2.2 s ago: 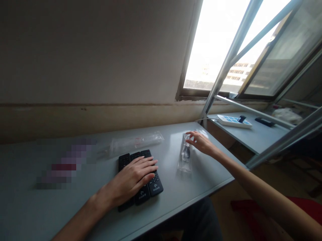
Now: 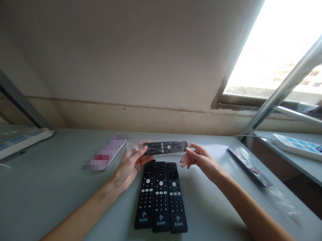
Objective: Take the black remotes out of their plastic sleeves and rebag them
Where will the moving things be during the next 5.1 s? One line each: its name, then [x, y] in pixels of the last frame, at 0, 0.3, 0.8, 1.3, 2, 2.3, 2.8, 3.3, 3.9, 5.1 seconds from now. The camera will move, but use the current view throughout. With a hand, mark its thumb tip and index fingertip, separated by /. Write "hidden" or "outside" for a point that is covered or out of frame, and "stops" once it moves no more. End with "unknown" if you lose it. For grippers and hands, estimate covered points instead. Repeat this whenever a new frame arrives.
black remote control: [166, 147] [168, 148] [155, 138] [148, 138] [151, 143] [149, 143] [146, 143] [125, 139] [135, 158] [128, 166]
clear plastic sleeve: [158, 147] [161, 148] [158, 132] [160, 126] [168, 140] [168, 141] [165, 143] [170, 143] [168, 143] [165, 146]
left hand: [149, 148]/[149, 142] [150, 149]/[151, 143] [141, 145]/[143, 143] [141, 141]/[142, 143] [140, 140]/[143, 141] [137, 138]/[139, 141] [134, 137]/[135, 139] [114, 137]/[111, 138] [129, 143]/[125, 144] [126, 145]/[127, 145]
right hand: [186, 147]/[188, 152] [192, 142]/[188, 153] [178, 113]/[185, 125] [187, 107]/[189, 113] [195, 131]/[195, 137] [194, 133]/[194, 138] [192, 134]/[192, 138] [198, 134]/[197, 137] [192, 135]/[191, 138] [190, 143]/[187, 139]

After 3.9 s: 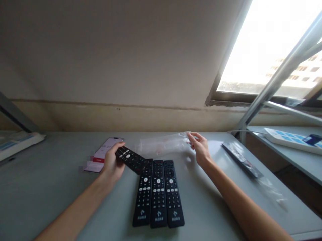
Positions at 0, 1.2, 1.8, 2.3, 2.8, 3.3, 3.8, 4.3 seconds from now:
black remote control: [131, 159] [125, 167] [122, 172] [142, 159] [159, 155] [194, 184] [188, 191] [188, 191]
clear plastic sleeve: [252, 171] [252, 171] [252, 171] [252, 171] [252, 171] [252, 171] [252, 171] [243, 161]
left hand: [124, 144]/[121, 145] [121, 147]/[122, 147] [122, 146]/[124, 146] [124, 136]/[129, 142] [156, 162]/[154, 156] [153, 168]/[162, 166] [166, 194]/[180, 182] [167, 197]/[182, 181]
right hand: [187, 133]/[187, 136] [185, 141]/[183, 138] [185, 139]/[184, 133] [146, 183]/[147, 154] [171, 144]/[170, 145] [188, 160]/[188, 150] [179, 168]/[183, 158] [231, 157]/[230, 153]

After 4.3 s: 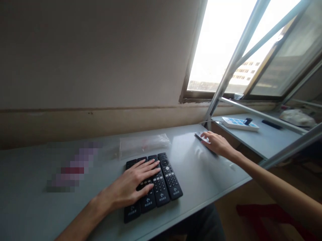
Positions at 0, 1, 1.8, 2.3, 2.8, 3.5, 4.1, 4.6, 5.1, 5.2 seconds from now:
black remote control: [206, 143] hidden [157, 140] [145, 145] [148, 144] [144, 142] [125, 139] [116, 137] [121, 138] [120, 138]
clear plastic sleeve: [209, 144] hidden [151, 142] [139, 144] [141, 145] [141, 141] [143, 118] [148, 142] [148, 140] [146, 139]
left hand: [152, 187]/[164, 170] [145, 166]/[149, 151] [127, 148]/[141, 146] [128, 148]/[127, 144] [118, 146]/[127, 146] [124, 149]/[122, 149] [118, 146]/[115, 147] [106, 146]/[107, 145] stops

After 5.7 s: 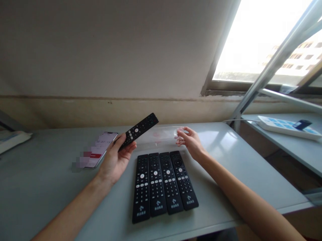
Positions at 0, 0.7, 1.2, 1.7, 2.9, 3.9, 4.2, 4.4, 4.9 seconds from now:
black remote control: [137, 131] [138, 131] [140, 133] [140, 133] [146, 130] [192, 148] [200, 163] [203, 170] [199, 175]
left hand: [125, 138]/[125, 136] [126, 137]/[125, 135] [128, 137]/[126, 136] [129, 137]/[126, 136] [136, 139]/[134, 136] [132, 152]/[128, 144] [135, 149]/[127, 144] [136, 148]/[130, 142] [139, 143]/[140, 128]
right hand: [178, 130]/[179, 130] [183, 126]/[187, 125] [178, 127]/[184, 123] [178, 130]/[178, 128] [165, 138]/[165, 128] [189, 134]/[193, 143] [194, 147]/[198, 154] [194, 154]/[202, 162] [188, 159]/[190, 157]

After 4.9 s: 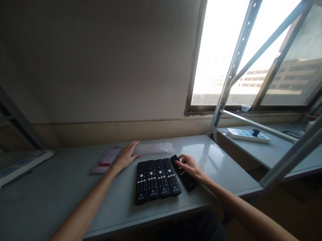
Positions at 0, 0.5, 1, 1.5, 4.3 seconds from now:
left hand: [140, 154]/[140, 143] [145, 148]/[143, 141] [144, 148]/[143, 142] [136, 150]/[137, 146] [144, 178]/[146, 162]
right hand: [176, 162]/[178, 162] [172, 141]/[172, 138] [174, 144]/[171, 146] [175, 144]/[172, 145] [178, 156]/[175, 140]

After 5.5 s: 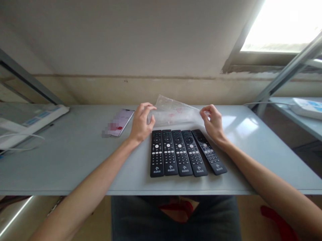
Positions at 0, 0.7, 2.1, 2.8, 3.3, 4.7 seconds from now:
black remote control: [208, 151] [208, 151] [208, 151] [213, 139] [199, 134] [199, 131]
clear plastic sleeve: [178, 111] [166, 107] [161, 121] [151, 121] [151, 122] [147, 128]
left hand: [152, 117]/[157, 111] [165, 119]/[169, 108] [157, 124]/[168, 120] [161, 129]/[168, 123] [163, 128]/[164, 129] [168, 128]/[170, 127]
right hand: [201, 114]/[202, 115] [183, 126]/[184, 128] [190, 126]/[188, 123] [203, 140]/[199, 129] [199, 142]/[180, 131] [199, 138]/[185, 129]

